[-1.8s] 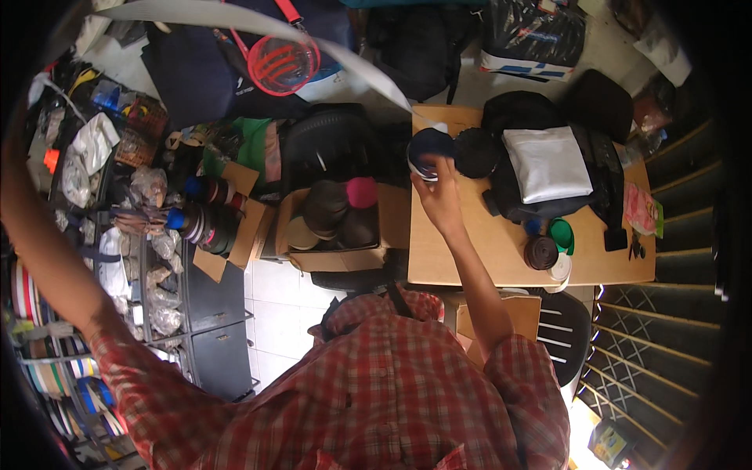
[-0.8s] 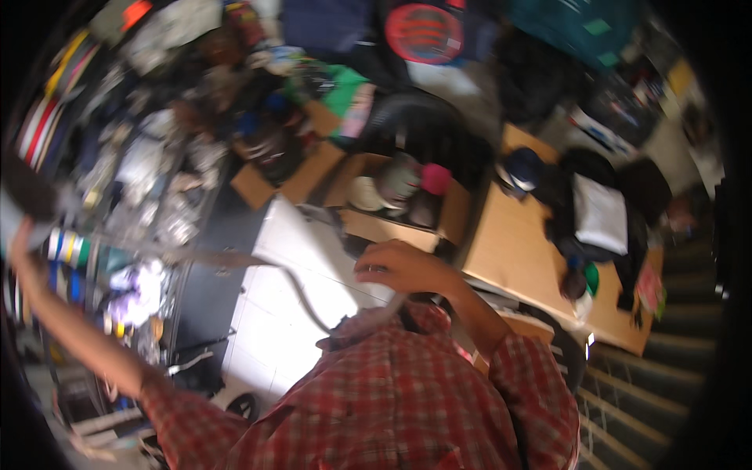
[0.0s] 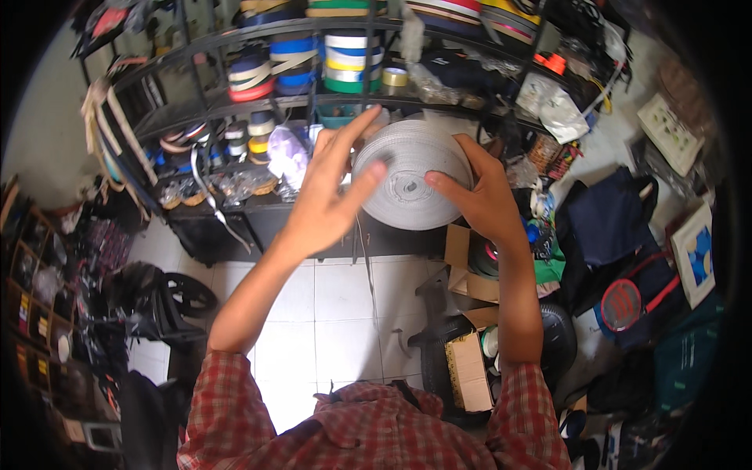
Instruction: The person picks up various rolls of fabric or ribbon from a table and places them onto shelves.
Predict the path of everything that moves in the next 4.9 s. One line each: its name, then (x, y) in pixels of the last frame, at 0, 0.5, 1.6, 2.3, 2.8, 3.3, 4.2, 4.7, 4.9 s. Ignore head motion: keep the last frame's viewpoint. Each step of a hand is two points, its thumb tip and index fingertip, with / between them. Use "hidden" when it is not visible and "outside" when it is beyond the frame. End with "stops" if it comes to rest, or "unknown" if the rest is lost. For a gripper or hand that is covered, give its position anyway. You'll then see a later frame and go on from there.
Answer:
light grey webbing roll: (411, 176) (385, 161) (404, 138) (368, 118) (370, 123) (372, 121) (370, 129) (373, 130) (375, 123)
left hand: (394, 182)/(381, 116) (348, 137)/(351, 127) (384, 116)/(387, 118) (350, 104)/(355, 105) (344, 114)/(350, 117) (344, 117)/(351, 119) (354, 113)/(361, 114) stops
right hand: (430, 177)/(436, 149) (409, 159)/(409, 144) (418, 122)/(418, 121) (377, 102)/(379, 103) (392, 109)/(389, 117) (390, 111)/(388, 115) (382, 109)/(384, 111) (388, 110)/(387, 116) (391, 106)/(390, 112)

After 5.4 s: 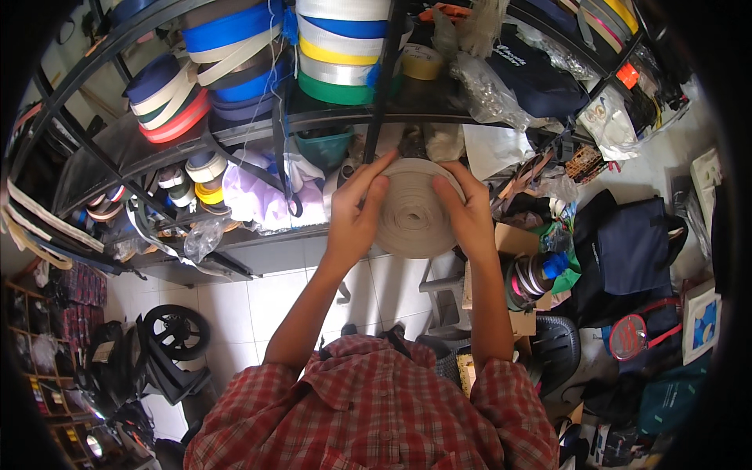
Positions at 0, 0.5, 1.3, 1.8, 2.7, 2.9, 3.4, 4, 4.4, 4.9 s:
light grey webbing roll: (414, 209) (411, 204) (414, 205) (406, 218) (404, 207) (408, 210) (404, 198) (445, 114) (435, 98) (439, 91)
left hand: (385, 178)/(389, 153) (373, 175)/(385, 166) (367, 179)/(384, 172) (376, 179)/(386, 170) (366, 173)/(375, 168) (367, 175)/(380, 170) (353, 170)/(368, 164) (422, 126)/(399, 103) stops
right hand: (454, 177)/(444, 163) (455, 180)/(447, 170) (439, 180)/(435, 180) (428, 176)/(422, 185) (438, 193)/(426, 184) (417, 184)/(416, 179) (432, 178)/(424, 173) (462, 135)/(440, 122) (435, 116)/(435, 116) (426, 117)/(409, 128)

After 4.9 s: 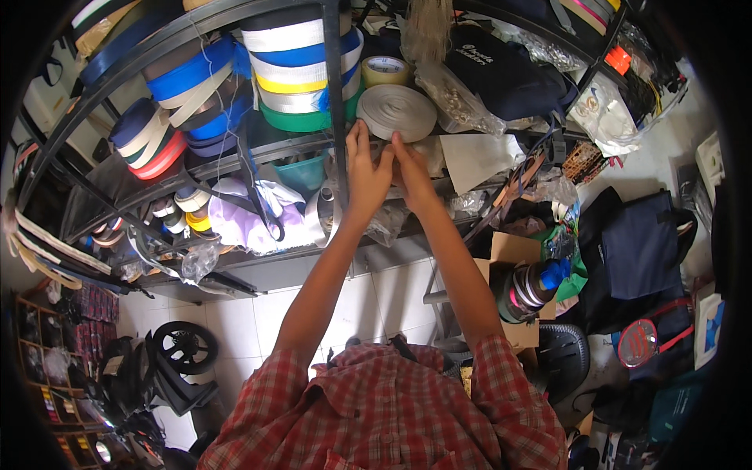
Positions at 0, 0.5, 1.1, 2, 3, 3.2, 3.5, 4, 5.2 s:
dark navy webbing roll: hidden hidden hidden (571, 444) (604, 460) (583, 450) (558, 449) (452, 443) (407, 415)
left hand: (388, 145)/(363, 122) (393, 256)/(394, 244) (484, 365)/(485, 362) (518, 429)/(516, 425) (591, 444)/(596, 436) (604, 450)/(616, 436) (572, 443)/(577, 435) (468, 438)/(465, 427) (373, 399)/(382, 386)
right hand: (395, 135)/(382, 147) (435, 286)/(425, 293) (540, 423)/(538, 424) (568, 442)/(584, 437) outside/(612, 452) (595, 460)/(588, 432) (576, 445)/(556, 426) (481, 432)/(483, 423) (431, 416)/(442, 391)

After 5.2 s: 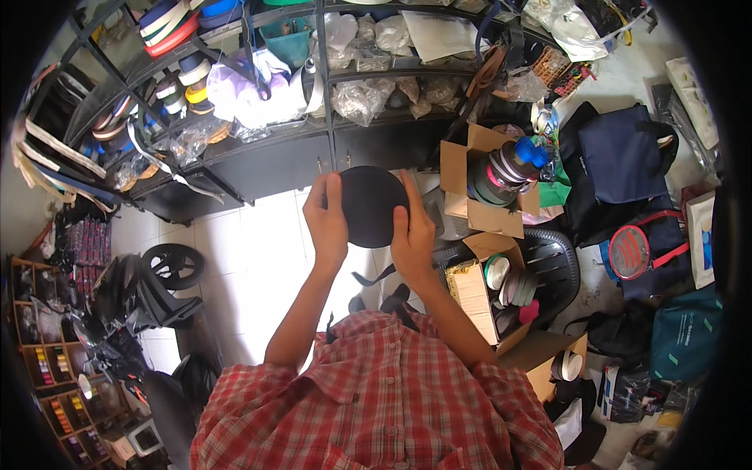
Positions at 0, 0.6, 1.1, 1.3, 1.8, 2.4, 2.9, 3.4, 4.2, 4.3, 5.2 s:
dark navy webbing roll: (370, 207) (375, 194) (409, 149) (409, 123) (396, 98) (353, 58) (344, 55) (327, 57) (310, 86) (316, 81) (340, 67)
left hand: (332, 176)/(345, 177) (341, 172)/(349, 169) (393, 137)/(392, 120) (404, 109)/(404, 98) (385, 76)/(383, 73) (341, 33)/(350, 37) (333, 32)/(339, 35) (328, 28)/(333, 32) (318, 59)/(322, 61) (319, 54)/(323, 56) (325, 48)/(333, 53)
right hand: (397, 204)/(405, 174) (401, 190)/(413, 176) (424, 151)/(440, 131) (425, 126)/(437, 112) (424, 84)/(420, 81) (380, 62)/(386, 54) (380, 50)/(383, 49) (358, 49)/(362, 44) (381, 69)/(382, 76) (364, 82)/(364, 73) (360, 66)/(369, 59)

